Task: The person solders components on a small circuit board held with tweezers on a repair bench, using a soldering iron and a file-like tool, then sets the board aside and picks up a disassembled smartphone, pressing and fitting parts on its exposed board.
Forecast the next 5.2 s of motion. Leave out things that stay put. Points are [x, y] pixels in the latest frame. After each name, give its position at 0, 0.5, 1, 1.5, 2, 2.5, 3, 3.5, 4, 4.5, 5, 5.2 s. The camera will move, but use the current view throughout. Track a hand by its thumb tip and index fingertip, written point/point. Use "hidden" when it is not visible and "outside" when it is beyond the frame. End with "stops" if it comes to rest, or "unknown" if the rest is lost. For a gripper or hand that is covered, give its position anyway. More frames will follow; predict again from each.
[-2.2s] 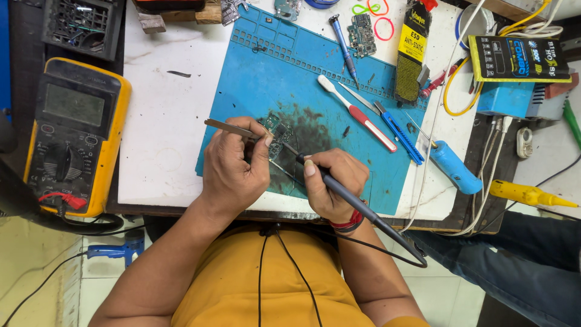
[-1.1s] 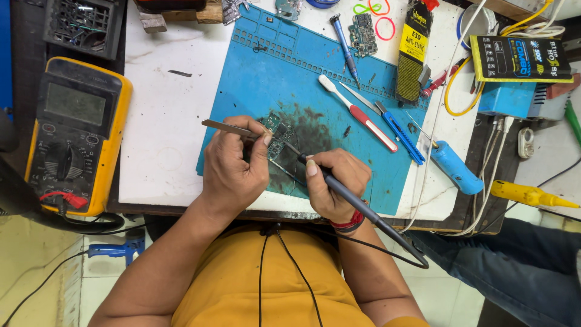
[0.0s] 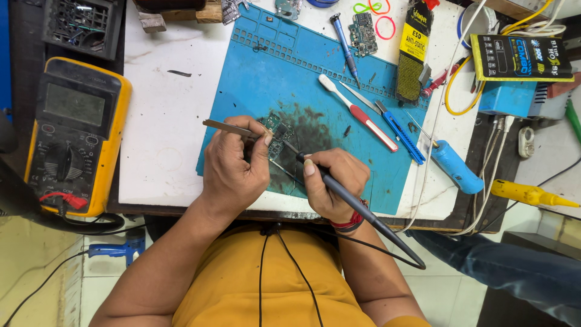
metal tweezers: [236, 130] [237, 130] [237, 130] [237, 130] [237, 129] [223, 128] [208, 121] [229, 123] [241, 128] stops
dark gray soldering iron: [340, 190] [342, 191] [342, 192] [341, 192] [341, 191] [330, 178] [297, 164] [342, 175] [338, 185] stops
left hand: [268, 135]/[260, 128] [268, 135]/[261, 129] [268, 135]/[261, 129] [267, 135]/[260, 128] [267, 135]/[260, 128] [255, 128]/[244, 121] [242, 121]/[226, 113] [261, 128]/[251, 122] [270, 136]/[261, 132] stops
right hand: [309, 159]/[313, 161] [311, 159]/[314, 163] [312, 160]/[316, 163] [311, 159]/[314, 163] [311, 159]/[315, 164] [310, 148]/[311, 135] [271, 158]/[290, 124] [315, 152]/[326, 137] [310, 163]/[311, 162] stops

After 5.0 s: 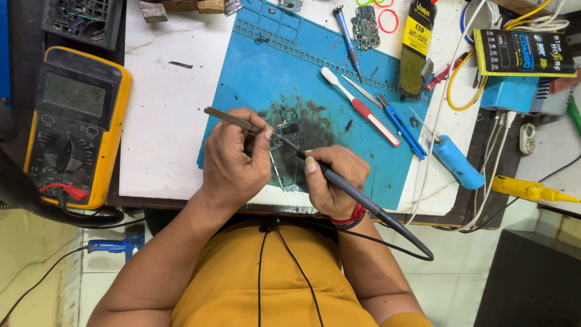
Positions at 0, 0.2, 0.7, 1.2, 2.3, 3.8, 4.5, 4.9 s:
metal tweezers: [239, 122] [239, 122] [238, 122] [239, 122] [244, 124] [242, 123] [217, 122] [214, 122]
dark gray soldering iron: [338, 180] [337, 180] [341, 183] [341, 183] [341, 182] [344, 182] [303, 159] [308, 158]
left hand: [267, 130]/[260, 123] [267, 129]/[259, 124] [267, 129]/[260, 123] [268, 129]/[260, 124] [273, 133]/[265, 128] [269, 132]/[263, 127] [250, 122]/[236, 112] [250, 122]/[237, 113]
right hand: [309, 157]/[313, 157] [309, 157]/[313, 157] [311, 158]/[314, 160] [311, 158]/[314, 159] [311, 158]/[315, 158] [316, 153]/[318, 150] [294, 151]/[291, 122] [285, 148]/[307, 120]

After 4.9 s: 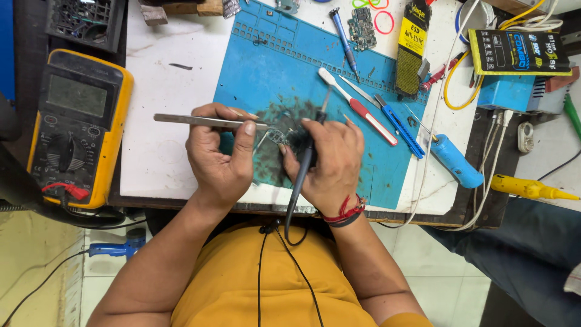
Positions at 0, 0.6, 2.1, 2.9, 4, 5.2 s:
metal tweezers: [214, 123] [232, 124] [238, 124] stops
dark gray soldering iron: [307, 158] [352, 186] [336, 183] stops
left hand: [250, 123]/[236, 114] [264, 128]/[257, 126] [269, 131]/[263, 129] stops
right hand: [284, 148]/[305, 120] [319, 156]/[324, 146] [307, 158]/[311, 158] stops

